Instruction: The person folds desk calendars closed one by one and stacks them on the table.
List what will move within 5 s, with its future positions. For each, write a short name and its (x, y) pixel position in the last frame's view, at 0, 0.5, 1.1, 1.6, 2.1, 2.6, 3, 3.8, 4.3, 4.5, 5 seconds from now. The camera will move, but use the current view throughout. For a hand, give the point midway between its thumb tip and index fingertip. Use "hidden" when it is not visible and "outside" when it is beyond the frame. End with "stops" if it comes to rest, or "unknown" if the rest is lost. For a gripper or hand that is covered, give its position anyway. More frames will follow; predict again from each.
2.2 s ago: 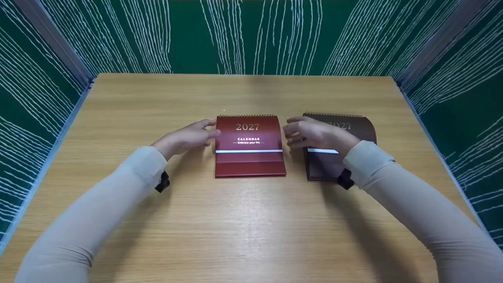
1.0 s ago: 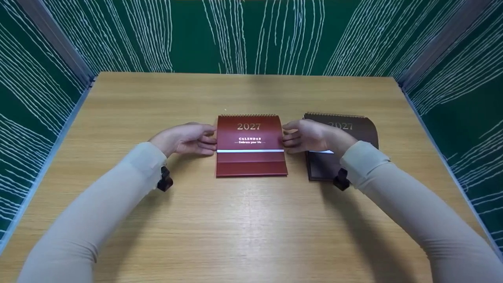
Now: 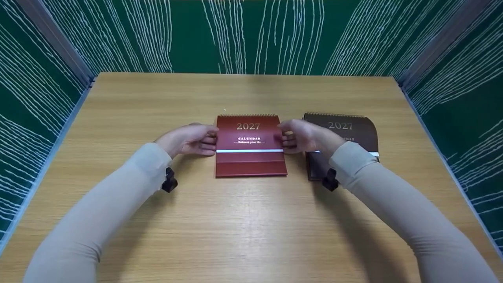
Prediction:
red 2027 desk calendar: (250, 145) (250, 145) (248, 140) (250, 133) (253, 128) (270, 125) (289, 123) (339, 129) (349, 135) (350, 138) (348, 144)
left hand: (228, 131) (229, 131) (229, 126) (229, 116) (232, 112) (246, 109) (263, 105) (310, 116) (321, 121) (322, 124) (322, 129)
right hand: (287, 128) (288, 129) (286, 126) (289, 116) (295, 107) (311, 103) (330, 101) (377, 107) (386, 114) (386, 119) (385, 125)

